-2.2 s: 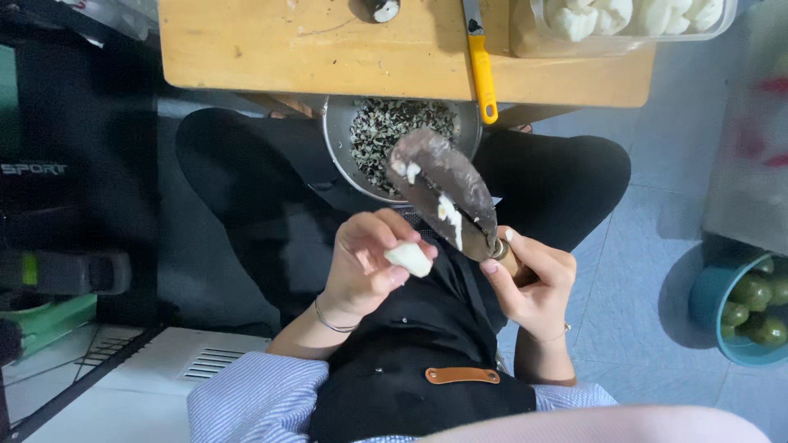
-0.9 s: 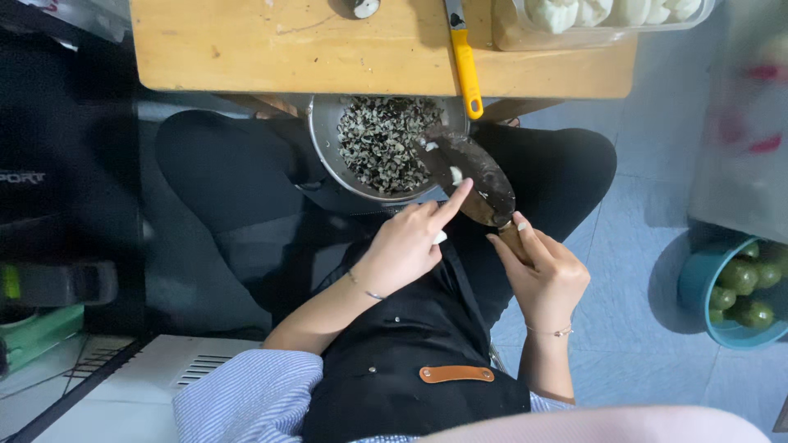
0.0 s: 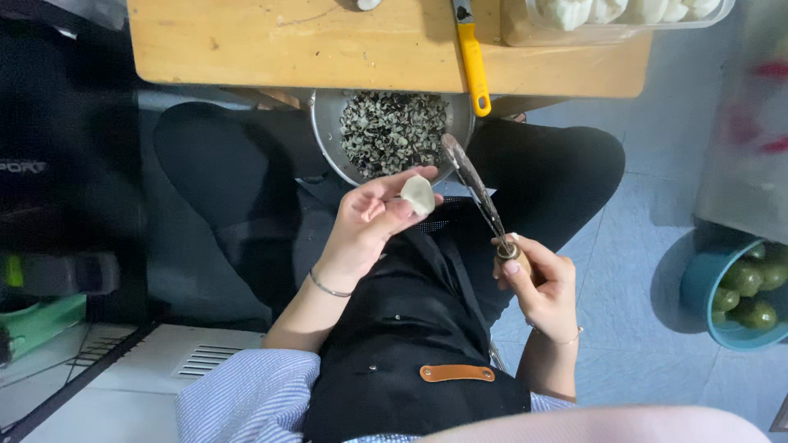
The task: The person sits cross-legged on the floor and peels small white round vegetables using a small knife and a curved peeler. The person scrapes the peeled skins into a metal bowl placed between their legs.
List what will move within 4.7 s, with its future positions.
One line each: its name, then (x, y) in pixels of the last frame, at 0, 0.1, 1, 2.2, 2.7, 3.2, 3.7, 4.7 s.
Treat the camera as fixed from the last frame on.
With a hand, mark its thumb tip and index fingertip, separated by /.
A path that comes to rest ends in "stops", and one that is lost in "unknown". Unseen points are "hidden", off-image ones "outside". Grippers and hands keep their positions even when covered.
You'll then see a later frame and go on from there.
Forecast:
curved peeler with wooden handle: (484, 207) (484, 211) (468, 247) (452, 269) (440, 262) (422, 254) (480, 234) (471, 228)
peeled white water chestnut: (417, 194) (415, 208) (400, 230) hidden hidden hidden (401, 237) (412, 232)
left hand: (413, 208)/(421, 172) (406, 216)/(423, 181) (393, 252)/(385, 222) (405, 267)/(393, 231) (407, 271)/(397, 250) (407, 271)/(384, 246) (401, 265)/(397, 221) (402, 247)/(409, 215)
right hand: (503, 258)/(496, 242) (503, 266)/(500, 245) (500, 292)/(511, 261) (487, 296)/(500, 276) (480, 288)/(489, 271) (463, 286)/(476, 268) (495, 277)/(508, 252) (492, 275)/(504, 248)

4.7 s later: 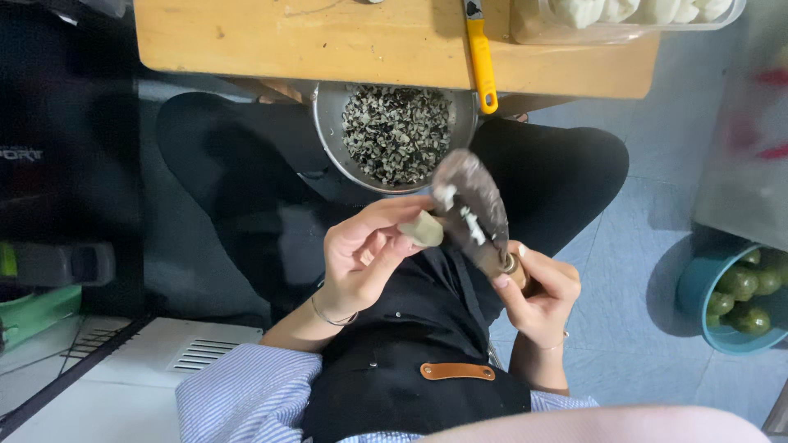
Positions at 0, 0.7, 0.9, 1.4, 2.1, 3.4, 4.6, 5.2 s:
curved peeler with wooden handle: (481, 226) (446, 252) (476, 204) (497, 185) (431, 150) (355, 30) stops
small yellow-handled knife: (475, 31) (475, 31) (475, 31) (475, 31) (475, 31) (491, 20) (452, 296) (473, 250)
peeled white water chestnut: (421, 229) (428, 253) (431, 262) (409, 217) (399, 219) (387, 186) (433, 259) (428, 269)
left hand: (411, 244)/(418, 212) (420, 257)/(394, 259) (443, 269)/(423, 260) (404, 230)/(411, 185) (395, 249)/(396, 174) (378, 201)/(380, 168) (438, 276)/(411, 258) (446, 277)/(410, 270)
right hand: (496, 274)/(510, 248) (480, 281)/(489, 266) (492, 259)/(510, 238) (495, 246)/(505, 219) (450, 203)/(472, 176) (471, 71)/(486, 59) (443, 294)/(451, 236) (455, 260)/(459, 216)

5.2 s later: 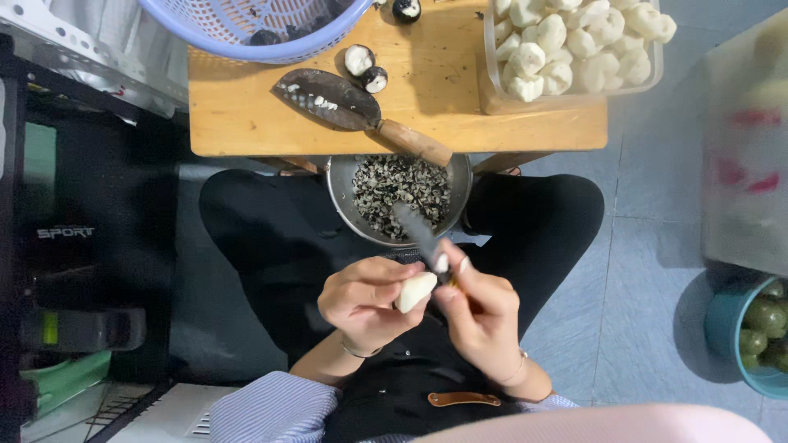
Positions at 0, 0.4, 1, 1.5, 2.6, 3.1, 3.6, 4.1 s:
small yellow-handled knife: (437, 261) (437, 240) (429, 301) (423, 298) (445, 226) (466, 292) (417, 323) (435, 297)
peeled white water chestnut: (416, 290) (406, 268) (419, 271) (416, 275) (404, 271) (413, 272) (420, 287) (421, 289)
left hand: (432, 297)/(400, 291) (409, 287)/(391, 260) (417, 295)/(410, 258) (415, 295)/(411, 262) (400, 291)/(399, 258) (419, 301)/(408, 238) (412, 310)/(420, 267) (427, 303)/(427, 256)
right hand: (442, 286)/(443, 250) (455, 271)/(454, 229) (445, 306)/(440, 258) (432, 310)/(427, 263) (457, 250)/(461, 203) (488, 305)/(459, 243) (437, 321)/(434, 280) (448, 299)/(447, 265)

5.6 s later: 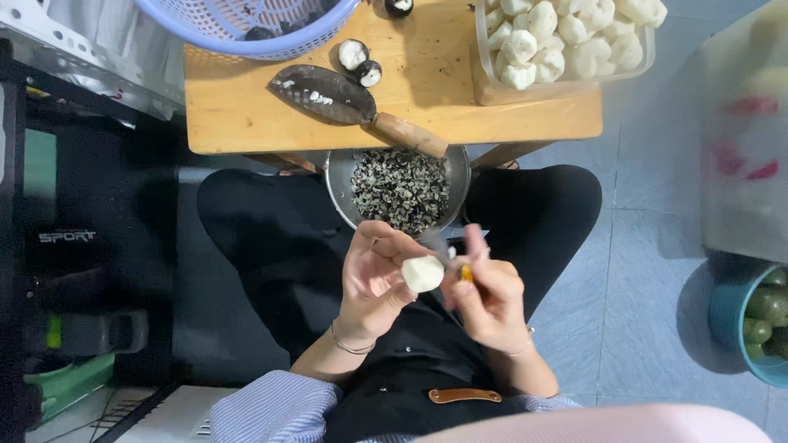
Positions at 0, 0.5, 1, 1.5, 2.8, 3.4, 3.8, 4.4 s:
curved peeler with wooden handle: (350, 107) (350, 107) (350, 107) (350, 107) (350, 107) (340, 111) (358, 134) (389, 228)
small yellow-handled knife: (453, 261) (516, 238) (565, 230) (565, 235) (445, 106) (420, 86) stops
peeled white water chestnut: (422, 273) (426, 189) (561, 27) hidden hidden hidden hidden hidden
small dark-skinned water chestnut: (368, 74) (368, 74) (368, 74) hidden (369, 165) (355, 203) (350, 211) hidden
left hand: (412, 290)/(392, 238) (428, 208)/(399, 182) (547, 48)/(574, 34) (420, 80)/(395, 5) (370, 171)/(368, 151) (365, 211)/(353, 185) (363, 218)/(338, 198) (377, 237)/(357, 243)
right hand: (457, 280)/(462, 240) (509, 236)/(485, 204) (549, 230)/(520, 206) (554, 233)/(522, 216) (453, 122)/(454, 129) (376, 152)/(386, 116) (396, 188)/(405, 166) (426, 265)/(429, 241)

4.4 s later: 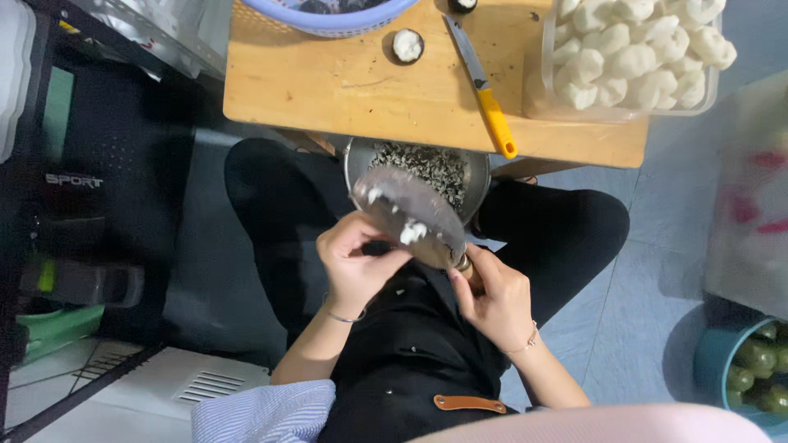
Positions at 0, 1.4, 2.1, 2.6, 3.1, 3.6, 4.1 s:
curved peeler with wooden handle: (422, 229) (448, 209) (445, 216) (437, 216) (438, 248) (446, 217) (435, 247)
small dark-skinned water chestnut: hidden (417, 244) (422, 241) (439, 270) (428, 256) (418, 243) hidden
left hand: (412, 236)/(393, 240) (426, 250)/(414, 247) (421, 250)/(414, 252) (440, 275)/(434, 282) (422, 246)/(404, 233) (423, 249)/(415, 245) (404, 245)/(403, 254)
right hand: (452, 270)/(458, 247) (472, 259)/(461, 258) (472, 267)/(462, 257) (466, 261)/(467, 242) (462, 287)/(461, 272) (472, 268)/(461, 267) (469, 285)/(469, 264)

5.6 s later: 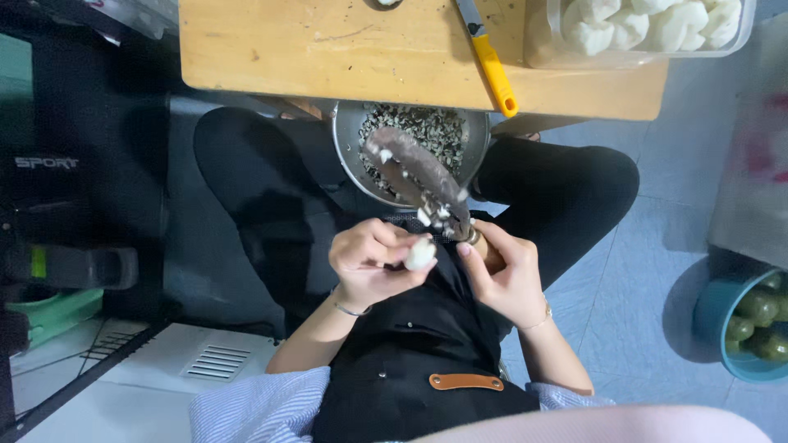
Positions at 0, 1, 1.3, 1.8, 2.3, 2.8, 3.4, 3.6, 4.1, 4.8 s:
curved peeler with wooden handle: (431, 194) (439, 173) (452, 167) (446, 214) (452, 227) (425, 198) (426, 231) (436, 200) (434, 227) (430, 239)
small dark-skinned water chestnut: (420, 253) (383, 181) (392, 173) hidden hidden hidden hidden (415, 233) (411, 254) hidden
left hand: (433, 257)/(408, 260) (393, 192)/(381, 172) (399, 192)/(389, 162) (425, 219)/(401, 205) (425, 221)/(402, 204) (410, 208)/(391, 195) (383, 208)/(373, 221) (420, 237)/(410, 237) (421, 251)/(405, 252) (410, 229)/(387, 222)
right hand: (463, 242)/(461, 228) (461, 227)/(455, 210) (476, 228)/(465, 223) (476, 264)/(485, 234) (481, 273)/(481, 246) (454, 247)/(452, 225) (463, 266)/(467, 242) (469, 248)/(473, 223) (470, 264)/(469, 238) (469, 272)/(474, 251)

